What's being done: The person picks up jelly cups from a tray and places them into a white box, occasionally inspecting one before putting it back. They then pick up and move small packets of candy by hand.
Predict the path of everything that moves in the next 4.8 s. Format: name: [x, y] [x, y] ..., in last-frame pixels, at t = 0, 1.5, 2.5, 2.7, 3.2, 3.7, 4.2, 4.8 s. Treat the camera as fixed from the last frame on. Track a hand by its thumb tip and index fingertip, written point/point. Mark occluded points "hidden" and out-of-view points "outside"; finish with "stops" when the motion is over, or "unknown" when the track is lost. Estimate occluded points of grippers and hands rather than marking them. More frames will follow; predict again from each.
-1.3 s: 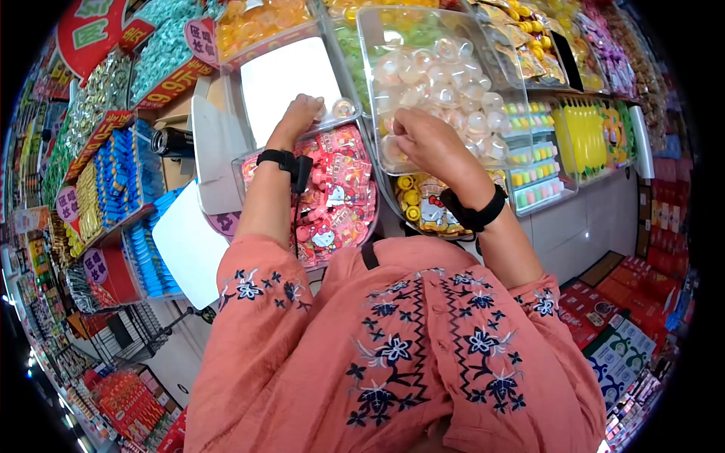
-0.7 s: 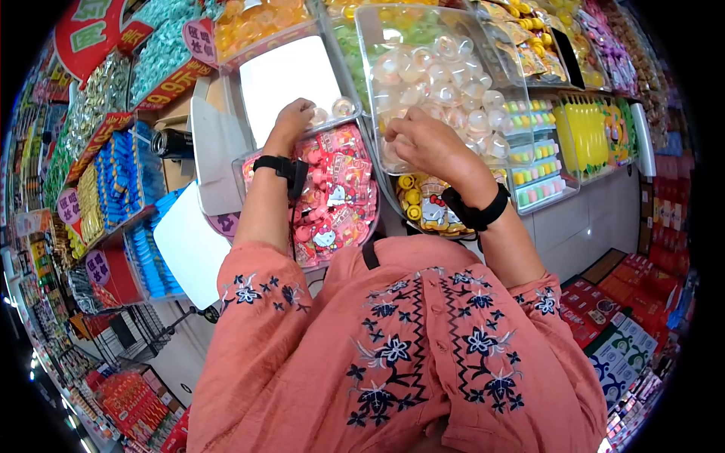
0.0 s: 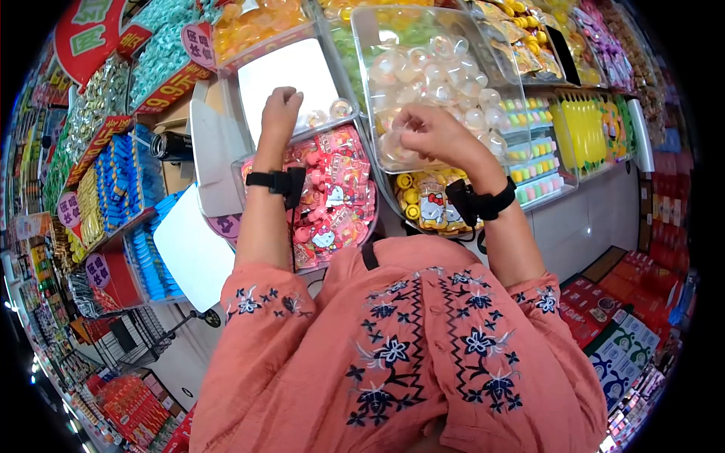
clear peach jelly cup: [407, 126] [293, 127] hidden hidden hidden hidden hidden hidden
clear peach jelly cup: hidden hidden [421, 121] [423, 121] [430, 108] [368, 97] [325, 82] [333, 90]
clear whitish jelly cup: hidden hidden hidden hidden hidden [404, 125] [405, 99] [399, 95]
left hand: [300, 93]/[293, 91] [295, 122]/[291, 117] [349, 125]/[345, 115] [348, 125]/[342, 116] [356, 122]/[354, 110] [365, 95]/[367, 80] [326, 80]/[324, 77] [326, 87]/[325, 87]
right hand: [401, 135]/[399, 129] [425, 104]/[415, 99] [418, 136]/[425, 113] [421, 135]/[426, 112] [421, 122]/[422, 99] [392, 94]/[375, 97] [416, 74]/[394, 82] [416, 79]/[394, 80]

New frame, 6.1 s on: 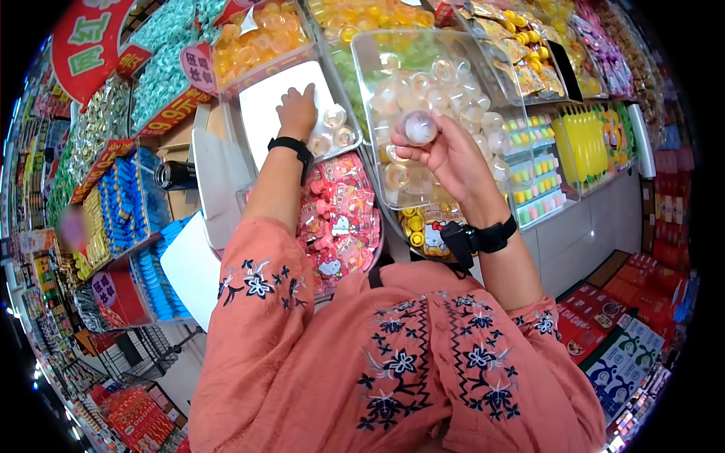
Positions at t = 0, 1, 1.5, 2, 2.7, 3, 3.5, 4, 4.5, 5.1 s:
clear whitish jelly cup: [418, 128] [419, 120] [416, 112] [419, 123] [407, 118] [414, 120] [415, 122] [412, 120] [389, 116] [302, 57]
left hand: [313, 107]/[310, 87] [313, 117]/[311, 77] [312, 117]/[319, 75] [308, 115]/[306, 79] [291, 121]/[270, 91] [287, 117]/[267, 92] [295, 121]/[273, 94] [297, 102]/[273, 81] [392, 133]/[389, 91] [313, 64]/[301, 57]
right hand: [439, 110]/[410, 117] [437, 103]/[410, 110] [434, 97]/[408, 104] [438, 104]/[412, 110] [425, 99]/[400, 106] [432, 103]/[407, 108] [434, 106]/[408, 112] [433, 115]/[412, 113] [415, 113]/[397, 115] [426, 103]/[404, 105]

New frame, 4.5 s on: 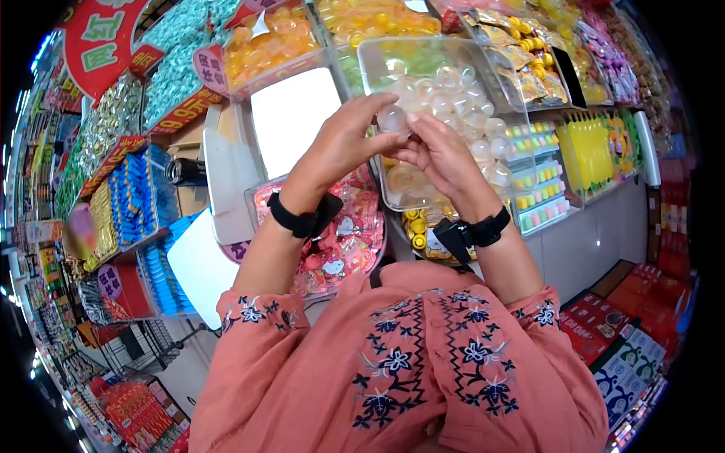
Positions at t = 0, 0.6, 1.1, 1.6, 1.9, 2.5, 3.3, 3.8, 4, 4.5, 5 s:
clear whitish jelly cup: [392, 120] [310, 61] [327, 93] [333, 102] stops
clear peach jelly cup: hidden hidden hidden hidden hidden hidden [412, 129] [414, 133] [414, 136] [417, 136] [394, 112]
left hand: [394, 136]/[393, 97] [321, 69]/[310, 62] [337, 96]/[328, 91] [335, 89]/[324, 112] [341, 89]/[323, 96] [334, 91]/[325, 104] [328, 86]/[317, 100] [341, 81]/[337, 92] [349, 87]/[344, 97] [378, 100]/[376, 105] [402, 131]/[406, 77]
right hand: [417, 118]/[399, 119] [428, 108]/[407, 110] [430, 119]/[411, 125] [427, 121]/[410, 128] [429, 123]/[414, 130] [429, 126]/[414, 134] [426, 131]/[420, 123] [413, 148]/[415, 122] [411, 152]/[414, 129] [412, 151]/[427, 129] [414, 102]/[405, 113]

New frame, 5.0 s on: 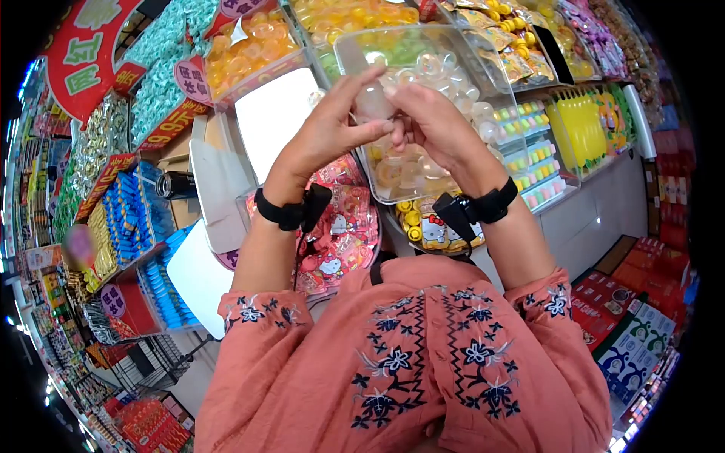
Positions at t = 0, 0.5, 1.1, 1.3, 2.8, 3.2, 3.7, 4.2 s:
clear peach jelly cup: [373, 104] [291, 69] [312, 83] [313, 86] hidden hidden [310, 83] [310, 83]
clear peach jelly cup: hidden hidden [376, 91] [375, 93] [382, 93] [343, 79] [294, 70] [302, 68]
left hand: [383, 123]/[382, 68] [294, 61]/[297, 64] [313, 81]/[308, 85] [314, 84]/[305, 88] [343, 88]/[347, 58] [346, 73]/[351, 57] [296, 63]/[299, 69] [302, 65]/[303, 71]
right hand: [392, 92]/[385, 104] [379, 69]/[383, 64] [392, 101]/[378, 76] [395, 98]/[384, 78] [406, 87]/[392, 91] [369, 69]/[355, 86] [398, 73]/[386, 80] [396, 78]/[384, 84]

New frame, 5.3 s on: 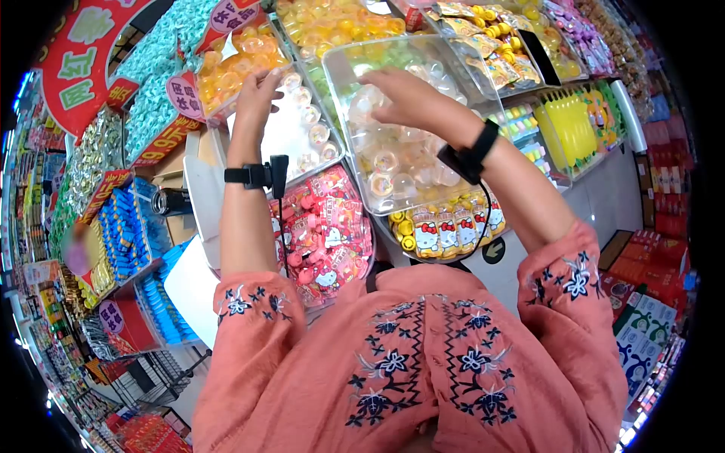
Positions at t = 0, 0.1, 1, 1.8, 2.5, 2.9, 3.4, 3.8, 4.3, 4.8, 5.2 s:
clear peach jelly cup: hidden hidden hidden [362, 83] [372, 76] [351, 117] [274, 85] [288, 77] stops
clear whitish jelly cup: hidden hidden hidden hidden hidden [382, 124] [378, 110] [385, 112] [378, 114] [359, 113] [314, 105]
left hand: [278, 69]/[272, 73] [281, 75]/[278, 75] [308, 163]/[307, 156] [306, 171]/[307, 167] [309, 168]/[310, 165] [352, 134]/[336, 97] [282, 84]/[279, 81] [294, 76]/[283, 71] [297, 81]/[285, 73] [347, 127]/[347, 89] [325, 114]/[315, 87]
right hand: [377, 110]/[364, 80] [373, 113]/[353, 84] [372, 101]/[355, 95] [371, 87]/[359, 81] [376, 86]/[367, 68] [374, 116]/[349, 95] [378, 97]/[365, 95] [399, 101]/[380, 99] [387, 107]/[374, 107] [371, 107]/[365, 107] [356, 115]/[351, 110]

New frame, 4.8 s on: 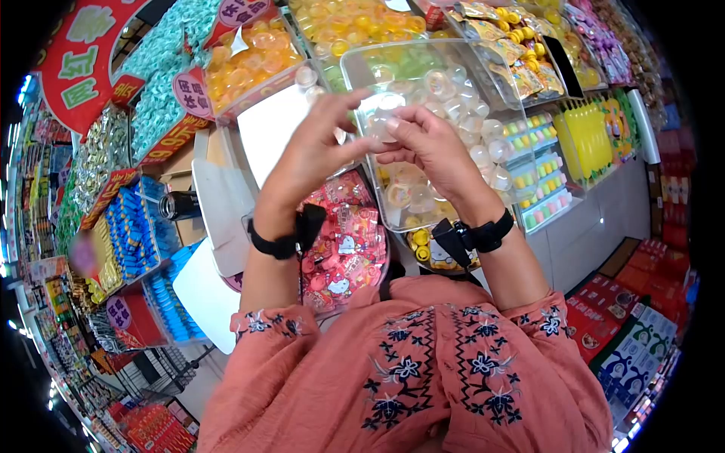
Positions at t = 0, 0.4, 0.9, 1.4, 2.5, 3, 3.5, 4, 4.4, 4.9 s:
clear whitish jelly cup: [382, 126] [332, 115] [311, 91] [316, 96] [321, 100] [321, 100] [321, 100] [321, 100] hidden hidden
clear jelly cup with printed lid: hidden hidden hidden hidden [428, 146] [444, 155] [441, 183] [482, 200] [511, 189] [518, 192]
left hand: [369, 142]/[369, 99] [345, 125]/[333, 94] [322, 92]/[307, 84] [325, 99]/[310, 89] [425, 171]/[424, 138] [437, 152]/[439, 139] [420, 186]/[438, 168] [484, 215]/[475, 186] [510, 198]/[506, 182] [516, 201]/[514, 189]
right hand: [395, 121]/[388, 118] [379, 131]/[373, 121] [409, 131]/[399, 125] [413, 149]/[414, 129] [433, 161]/[429, 135] [478, 153]/[459, 136] [472, 180]/[453, 165] [500, 174]/[479, 177] [531, 170]/[503, 172] [533, 168]/[509, 174]

